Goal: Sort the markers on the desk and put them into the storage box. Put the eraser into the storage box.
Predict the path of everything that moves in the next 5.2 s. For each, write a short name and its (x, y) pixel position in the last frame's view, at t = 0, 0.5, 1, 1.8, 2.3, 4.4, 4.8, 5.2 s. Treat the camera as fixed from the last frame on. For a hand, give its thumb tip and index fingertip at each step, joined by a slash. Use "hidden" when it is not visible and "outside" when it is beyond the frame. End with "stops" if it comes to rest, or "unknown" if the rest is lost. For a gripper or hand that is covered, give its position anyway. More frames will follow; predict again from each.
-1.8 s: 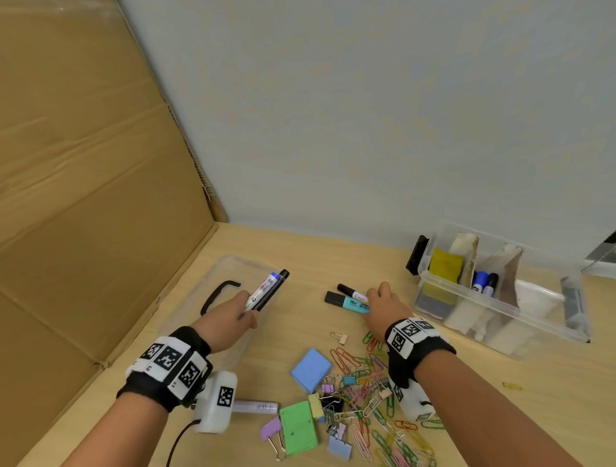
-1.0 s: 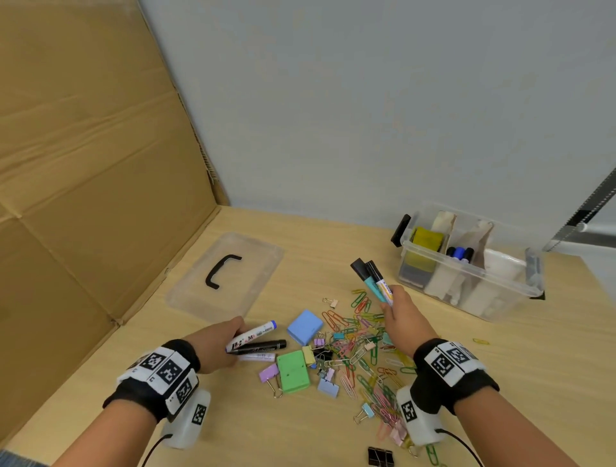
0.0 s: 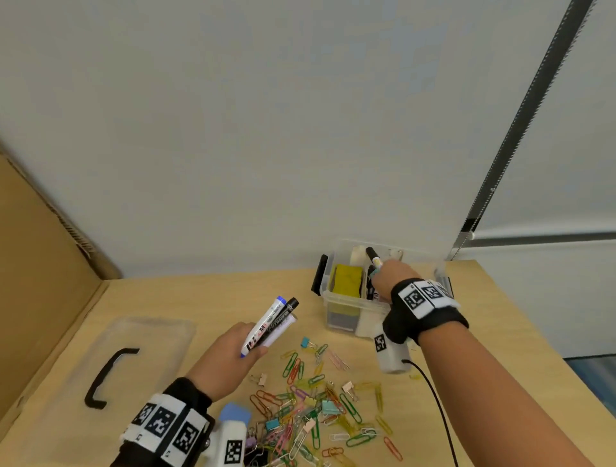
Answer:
blue-capped white marker and black marker pair: (269, 324) (278, 333) (279, 339) (286, 315) (271, 326) (386, 294) stops
pale marker with black cap: (279, 331) (288, 337) (289, 343) (405, 251) hidden hidden hidden hidden
slim white marker with black cap: (375, 258) (385, 265) (380, 272) (370, 286) hidden hidden hidden hidden
left hand: (268, 340)/(270, 321) (278, 345)/(280, 326) (277, 352)/(280, 333) (291, 336)/(300, 323) (276, 345)/(287, 329) (372, 277)/(386, 275) (260, 338)/(271, 333) (242, 440)/(242, 399)
right hand: (378, 276)/(381, 279) (389, 272)/(393, 265) (377, 282)/(370, 283) (416, 248)/(412, 242) (377, 284)/(371, 281) (425, 297)/(431, 285) (422, 297)/(428, 282) (340, 340)/(337, 325)

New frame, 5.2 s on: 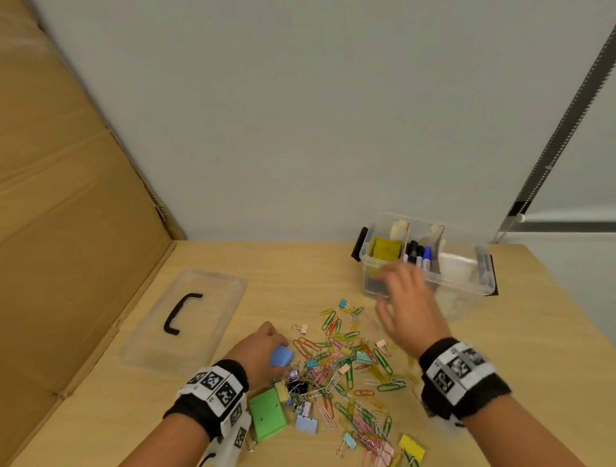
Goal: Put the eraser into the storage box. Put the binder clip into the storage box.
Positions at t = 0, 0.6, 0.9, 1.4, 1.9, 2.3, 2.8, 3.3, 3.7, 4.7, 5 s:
green eraser: (268, 413) (266, 421) (300, 331) (394, 222) (389, 238) (399, 222) (383, 264) stops
blue eraser: (281, 356) (250, 316) (253, 312) (270, 307) (271, 312) (274, 310) (273, 311) (284, 301) (385, 235) (385, 244) (387, 248)
left hand: (288, 371)/(288, 342) (259, 321)/(252, 288) (260, 317)/(254, 288) (274, 315)/(270, 284) (277, 317)/(272, 287) (281, 316)/(276, 285) (280, 317)/(275, 285) (293, 309)/(278, 263) (391, 246)/(383, 207) (383, 268)/(384, 261) (377, 261)/(388, 238)
right hand: (379, 295)/(377, 283) (276, 429)/(256, 391) (292, 351)/(286, 310) (393, 224)/(391, 221) (375, 226)/(380, 226) (395, 229)/(405, 214) (383, 264)/(383, 254) (387, 221)/(379, 216) (392, 226)/(374, 241) (402, 248)/(404, 235) (395, 228)/(391, 214)

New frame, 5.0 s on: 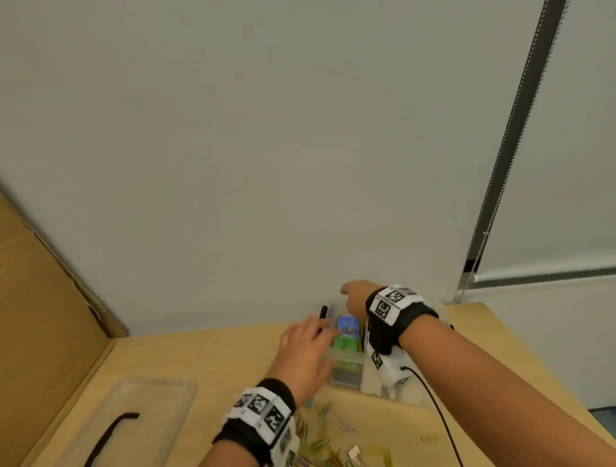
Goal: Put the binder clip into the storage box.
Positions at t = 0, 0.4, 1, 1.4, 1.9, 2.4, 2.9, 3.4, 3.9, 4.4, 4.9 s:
mint green binder clip: outside outside outside outside (348, 455) outside outside outside outside hidden hidden
left hand: (334, 354)/(343, 325) (243, 429)/(254, 409) outside outside outside outside outside outside outside outside outside
right hand: (351, 307)/(347, 289) (366, 368)/(357, 354) outside/(325, 463) outside (343, 440)/(342, 441) outside outside outside outside outside outside

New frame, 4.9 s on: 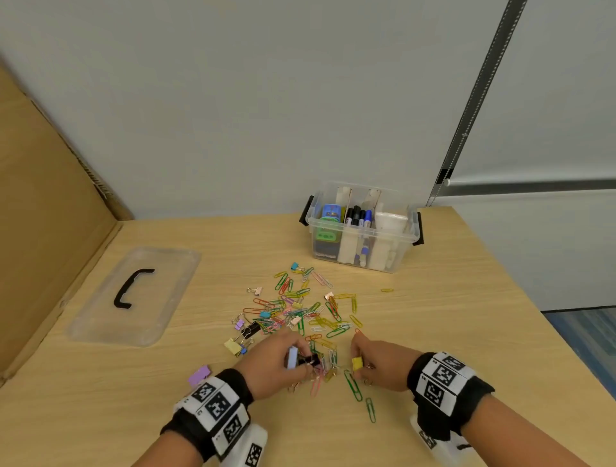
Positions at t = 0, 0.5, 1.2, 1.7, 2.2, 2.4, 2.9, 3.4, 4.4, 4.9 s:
clear plastic storage box: (362, 227) (362, 227) (360, 227) (356, 233) (351, 233) (363, 241) (351, 233) stops
large light blue binder clip: (293, 358) (278, 299) (275, 295) (317, 230) hidden hidden hidden hidden hidden hidden
large black binder clip: (309, 360) (296, 297) (293, 295) (331, 229) hidden hidden hidden hidden hidden hidden
bright yellow binder clip: (357, 363) (397, 210) hidden hidden hidden hidden hidden hidden hidden hidden
left hand: (315, 368)/(310, 358) (298, 300)/(295, 295) (296, 295)/(292, 290) (336, 231)/(334, 223) (390, 223)/(390, 206) (378, 199)/(389, 195) (282, 251)/(289, 249) (281, 275)/(295, 262) (225, 272)/(231, 273) (257, 293)/(259, 286)
right hand: (353, 374)/(354, 360) (397, 209)/(398, 215) (405, 213)/(411, 200) (397, 236)/(409, 211) (394, 239)/(407, 213) (395, 239)/(407, 213) (384, 233)/(392, 213) (326, 289)/(324, 280) (306, 284)/(299, 288) (301, 299)/(300, 297)

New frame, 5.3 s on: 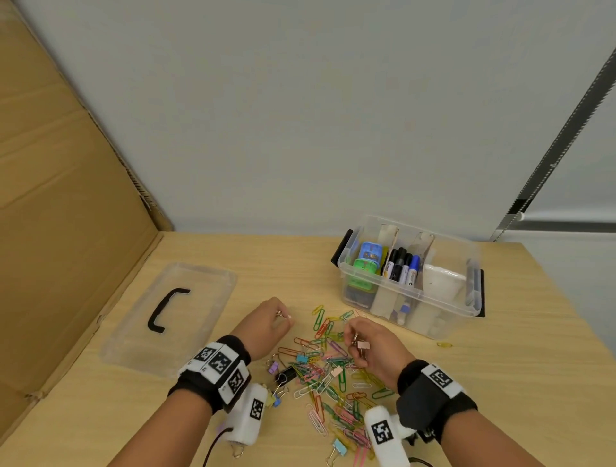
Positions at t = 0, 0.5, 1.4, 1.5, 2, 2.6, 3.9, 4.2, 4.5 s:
medium black binder clip: (286, 376) (286, 376) (286, 376) (286, 376) hidden hidden (287, 372) (263, 336) (242, 349)
small teal binder clip: (302, 358) (301, 353) (443, 252) hidden hidden hidden hidden hidden hidden
small pale pink binder clip: (285, 315) (248, 325) (297, 323) (298, 323) (392, 290) hidden hidden hidden hidden
small peach binder clip: (337, 371) (337, 371) (337, 371) (337, 371) hidden hidden hidden (351, 359) hidden
left hand: (294, 315)/(289, 315) (255, 323)/(251, 325) (302, 321)/(297, 324) (304, 322)/(298, 324) (398, 289)/(393, 287) (446, 243)/(446, 239) (294, 373)/(290, 362) (269, 332)/(259, 330) (255, 345)/(262, 346)
right hand: (350, 321)/(343, 333) (309, 348)/(296, 345) (451, 246)/(451, 248) (446, 247)/(448, 242) (464, 281)/(471, 257) (464, 282)/(472, 256) (332, 370)/(333, 354) (355, 352)/(336, 348) (293, 383)/(292, 376)

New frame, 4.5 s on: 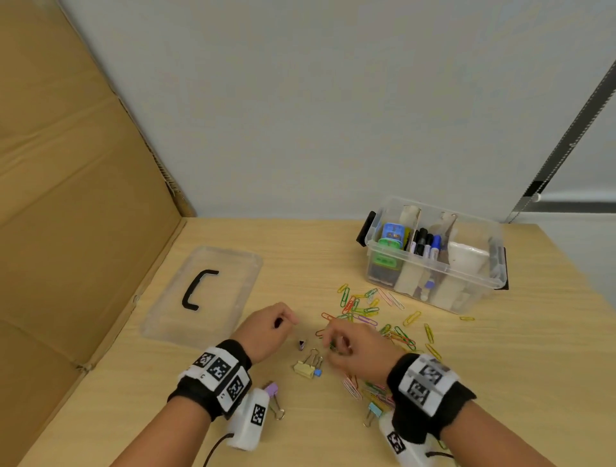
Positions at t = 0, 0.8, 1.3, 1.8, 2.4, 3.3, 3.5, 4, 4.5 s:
medium black binder clip: (278, 322) (292, 340) (313, 325) (336, 314) hidden hidden hidden hidden hidden
pale yellow binder clip: (304, 370) (375, 316) hidden hidden hidden hidden hidden hidden hidden
large purple binder clip: (271, 390) (271, 390) (271, 390) (271, 390) (271, 390) (271, 390) (268, 387) (272, 377) (281, 378)
small purple binder clip: (302, 344) (308, 341) (330, 320) (352, 307) hidden hidden hidden hidden hidden
small blue binder clip: (318, 373) (318, 373) (318, 373) (318, 373) (318, 373) (318, 373) (318, 373) (361, 367) (409, 361)
left hand: (289, 318)/(296, 319) (304, 339)/(302, 343) (328, 322)/(326, 327) (352, 311)/(349, 316) (487, 233)/(475, 219) (290, 371)/(281, 348) (275, 401)/(274, 377) (280, 383)/(277, 376) (286, 380)/(283, 373)
right hand: (329, 352)/(327, 345) (367, 331)/(366, 316) (470, 226)/(473, 218) (490, 264)/(496, 242) (493, 267)/(499, 239) (453, 274)/(459, 248) (352, 331)/(339, 326) (321, 365)/(312, 364) (391, 340)/(387, 349)

